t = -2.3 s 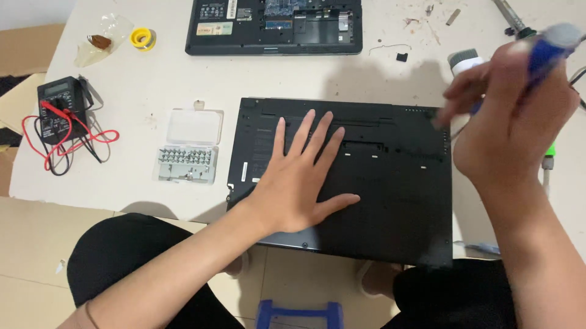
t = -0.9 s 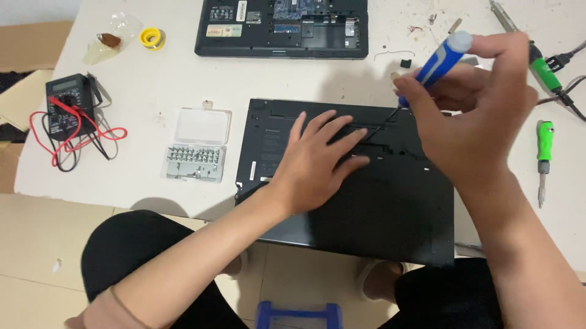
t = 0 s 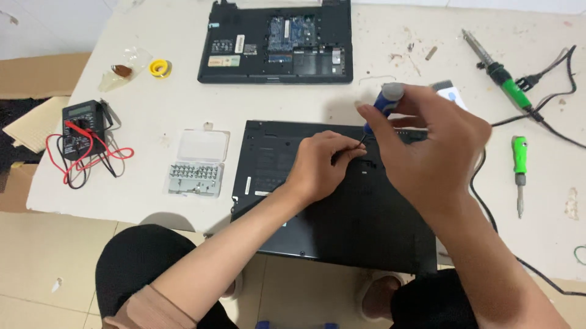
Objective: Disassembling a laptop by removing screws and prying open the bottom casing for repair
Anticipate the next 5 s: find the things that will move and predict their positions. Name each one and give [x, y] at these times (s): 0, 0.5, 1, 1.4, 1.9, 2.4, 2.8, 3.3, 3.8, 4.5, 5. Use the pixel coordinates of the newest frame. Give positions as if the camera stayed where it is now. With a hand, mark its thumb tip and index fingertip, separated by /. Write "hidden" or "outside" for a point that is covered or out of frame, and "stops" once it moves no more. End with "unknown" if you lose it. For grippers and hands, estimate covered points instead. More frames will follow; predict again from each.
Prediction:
blue-handled screwdriver: [377, 115] [376, 111] [375, 111] [390, 115] [392, 111] [388, 113] [376, 110] [369, 111] [405, 114] [385, 105] [398, 117]
left hand: [358, 150]/[363, 148] [368, 153]/[362, 155] [364, 151]/[369, 142] [361, 151]/[366, 150] [371, 153]/[363, 156] [366, 150]/[369, 152] [371, 152]/[361, 156] [371, 150]/[373, 146] [376, 152]/[372, 155] [361, 148]/[369, 146] [375, 156]/[374, 147]
right hand: [362, 103]/[386, 94] [361, 96]/[410, 88] [383, 97]/[376, 77] [371, 93]/[409, 85] [382, 86]/[419, 75] [361, 100]/[401, 83] [389, 92]/[392, 79] [367, 95]/[369, 74] [386, 90]/[419, 77] [366, 97]/[414, 67] [378, 95]/[387, 96]

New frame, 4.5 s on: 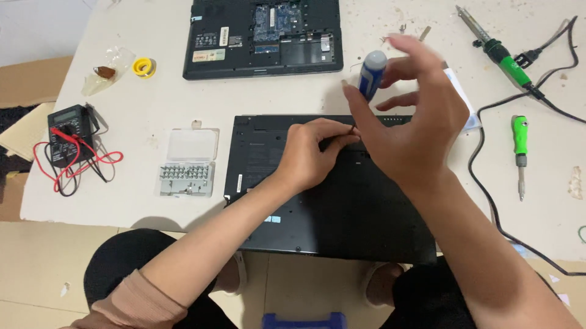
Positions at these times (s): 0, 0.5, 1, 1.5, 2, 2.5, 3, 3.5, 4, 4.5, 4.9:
blue-handled screwdriver: [366, 88] [383, 100] [383, 97] [428, 82] [416, 89] [403, 93] [396, 95] [387, 102] [381, 106] [391, 94] [396, 104]
left hand: [350, 135]/[358, 133] [365, 143]/[364, 134] [369, 153]/[347, 145] [348, 158]/[341, 135] [350, 159]/[350, 148] [360, 182]/[340, 125] [358, 174]/[344, 129] [360, 138]/[365, 137] [365, 145]/[341, 146] [363, 142]/[361, 139] [369, 150]/[362, 142]
right hand: [347, 81]/[393, 45] [361, 78]/[371, 79] [363, 99]/[370, 100] [408, 73]/[404, 85] [395, 80]/[391, 95] [383, 86]/[386, 95] [376, 95]/[374, 103] [358, 114]/[380, 86] [353, 95]/[394, 92] [369, 100]/[394, 69] [374, 96]/[381, 96]

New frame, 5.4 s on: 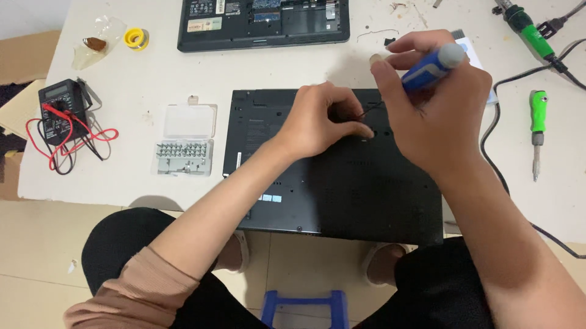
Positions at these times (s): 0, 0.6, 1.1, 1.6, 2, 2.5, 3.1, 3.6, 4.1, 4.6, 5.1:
blue-handled screwdriver: [414, 80] [426, 67] [443, 63] [434, 64] [274, 179] [266, 188] [266, 183] [263, 178] [307, 131] [365, 96] [404, 88]
tiny laptop screw: hidden [350, 122] [352, 114] [341, 115] hidden hidden hidden hidden hidden hidden hidden
left hand: [375, 133]/[357, 124] [366, 149]/[361, 98] [358, 131]/[356, 113] [343, 118]/[336, 118] [173, 136]/[170, 149] [169, 167]/[178, 165] [189, 166]/[190, 165] [196, 173]/[211, 162] [215, 152]/[217, 147] [251, 143]/[228, 129] [236, 160]/[220, 167]
right hand: [379, 62]/[396, 54] [399, 41]/[405, 62] [437, 22]/[433, 47] [440, 20]/[433, 39] [262, 192]/[267, 185] [250, 228]/[258, 209] [247, 235]/[257, 205] [246, 217]/[256, 203] [292, 159]/[296, 150] [348, 100]/[360, 95] [378, 88]/[392, 90]

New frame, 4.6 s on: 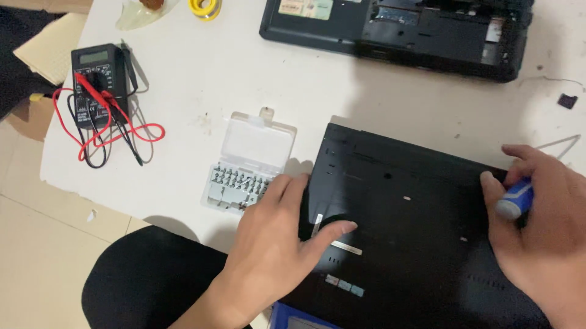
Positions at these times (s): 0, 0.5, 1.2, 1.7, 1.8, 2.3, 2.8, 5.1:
blue-handled screwdriver: [524, 189] [572, 181] [580, 191] outside outside outside [577, 298] [470, 323]
black laptop with closed bottom casing: [435, 247] [441, 257] [458, 268] [466, 268] [465, 262] [471, 262] [458, 245] [454, 256]
left hand: [349, 223]/[313, 180] [324, 240]/[290, 224] [296, 316]/outside [346, 291]/[319, 285] [353, 266]/[325, 260] [370, 193]/[349, 181] [372, 165]/[351, 183] unknown
right hand: [490, 182]/[512, 183] [529, 166]/[546, 173] [542, 172]/[568, 183] [583, 232]/outside [584, 244]/outside [556, 289]/outside [516, 268]/[571, 317] outside

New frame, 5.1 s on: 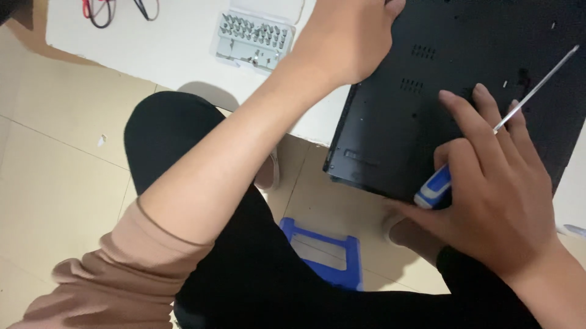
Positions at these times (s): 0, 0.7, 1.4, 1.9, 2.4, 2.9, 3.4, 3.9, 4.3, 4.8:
blue-handled screwdriver: [485, 142] [554, 168] [498, 171] [451, 134] [468, 131] [461, 135] [388, 173] [383, 134] [406, 150] [371, 157]
black laptop with closed bottom casing: [476, 73] [492, 70] stops
right hand: [396, 204]/[444, 167] [477, 177]/[492, 128] [487, 131]/[454, 156] [417, 99]/[423, 125] [422, 102]/[424, 132] [412, 110]/[417, 134] [331, 175]/[379, 155] [317, 161]/[400, 120] [339, 134]/[402, 107] [340, 153]/[370, 110]

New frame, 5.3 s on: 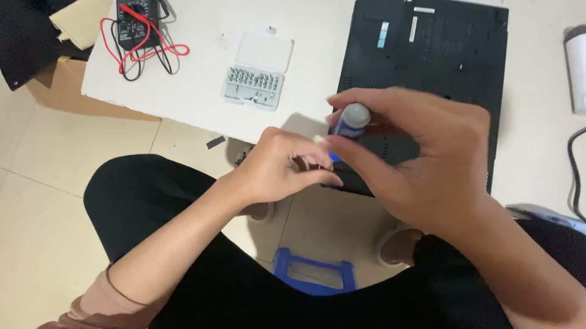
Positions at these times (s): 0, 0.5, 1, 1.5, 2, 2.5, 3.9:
blue-handled screwdriver: [344, 135] [356, 137] [341, 130] [347, 142] [345, 136] [339, 127] [409, 95]
left hand: [339, 180]/[332, 172] [341, 173]/[337, 171] [334, 171]/[344, 168] [347, 183]/[323, 181] [349, 183]/[316, 172] [326, 162]/[337, 162] [327, 182]/[328, 164]
right hand: [324, 136]/[336, 104] [321, 137]/[360, 96] [341, 137]/[331, 116] [500, 65]/[513, 12] [330, 128]/[373, 117] [338, 132]/[332, 91] [418, 59]/[394, 90]

